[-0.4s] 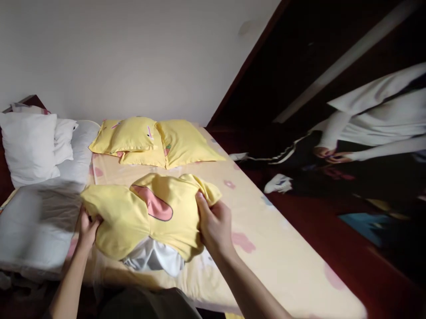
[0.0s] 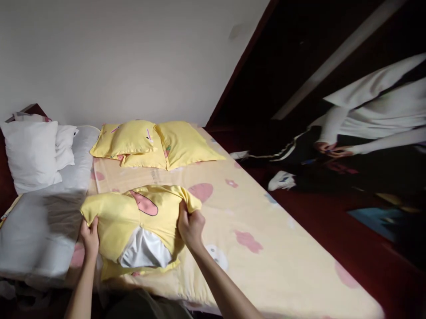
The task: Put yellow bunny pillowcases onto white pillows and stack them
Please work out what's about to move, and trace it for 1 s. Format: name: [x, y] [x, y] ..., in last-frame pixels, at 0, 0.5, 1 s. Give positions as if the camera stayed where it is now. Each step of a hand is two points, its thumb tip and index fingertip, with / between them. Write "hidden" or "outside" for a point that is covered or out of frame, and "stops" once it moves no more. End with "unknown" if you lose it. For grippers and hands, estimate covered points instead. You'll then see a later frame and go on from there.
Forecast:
yellow bunny pillowcase: [140, 220] [136, 202] [140, 229]
white pillow: [142, 241] [135, 230] [135, 250]
left hand: [96, 214]/[93, 215] [109, 219]/[98, 213] [117, 235]/[106, 220]
right hand: [182, 195]/[185, 211] [149, 219]/[155, 215] [153, 240]/[162, 233]

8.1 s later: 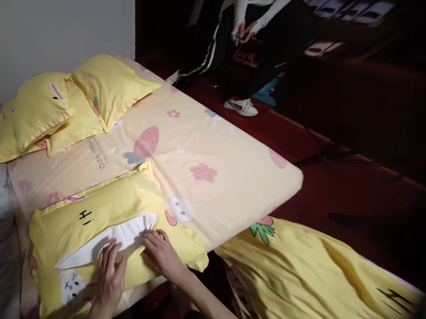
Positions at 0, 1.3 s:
white pillow: [110, 241] [106, 229]
left hand: [118, 260]/[128, 256] [84, 246]/[87, 244]
right hand: [144, 248]/[139, 244] [134, 214]/[131, 216]

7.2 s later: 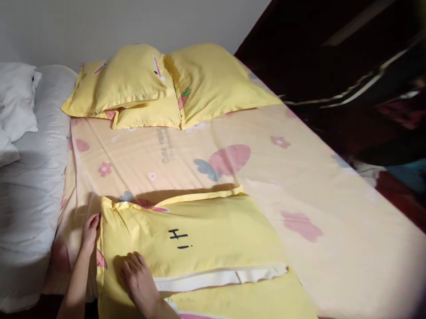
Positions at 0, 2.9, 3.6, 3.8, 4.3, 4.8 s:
yellow bunny pillowcase: [196, 264] [149, 226] [151, 225] [147, 225] [151, 226] [159, 223]
white pillow: [200, 279] [151, 219] [151, 213] [148, 212] [149, 215] [151, 219]
right hand: [123, 264]/[121, 268] [225, 218]/[223, 226] [236, 250]/[238, 254] [245, 252]/[247, 261] [243, 270]/[237, 264] [274, 263]/[279, 284]

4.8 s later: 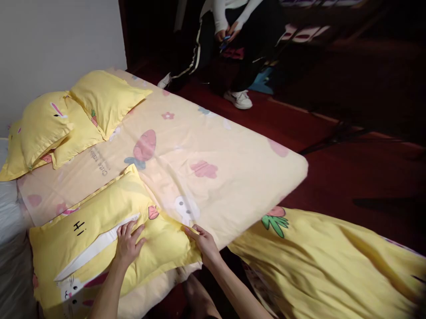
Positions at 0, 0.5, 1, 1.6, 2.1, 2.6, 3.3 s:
yellow bunny pillowcase: [106, 244] [105, 244] [105, 245] [106, 248] [105, 248] [107, 249] [107, 254]
white pillow: [101, 244] [102, 246] [105, 243] [102, 238] [104, 239] [104, 241] [107, 256]
left hand: [142, 237]/[144, 225] [144, 235]/[149, 225] [105, 263]/[100, 252] [87, 258]/[90, 256] [82, 236]/[86, 236] [79, 258]/[78, 254] [87, 268]/[92, 274]
right hand: [182, 224]/[194, 237] [185, 221]/[191, 230] [162, 231]/[156, 214] [120, 234]/[120, 235] [111, 217]/[114, 221] [124, 220]/[118, 216] [116, 236]/[116, 239]

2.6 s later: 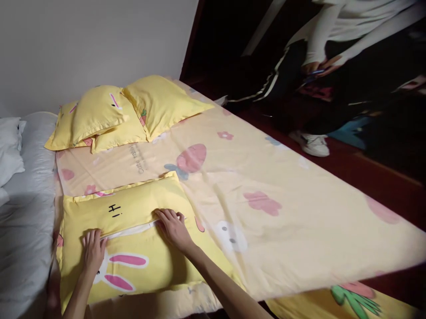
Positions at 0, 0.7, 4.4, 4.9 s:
yellow bunny pillowcase: [136, 239] [136, 244] [155, 246] [160, 236]
white pillow: [134, 230] [136, 245] [154, 244] [159, 230]
left hand: [105, 236]/[103, 233] [112, 248]/[117, 255] unknown
right hand: [161, 219]/[155, 212] [151, 230]/[149, 234] [195, 225]/[206, 233] [227, 218]/[230, 225]

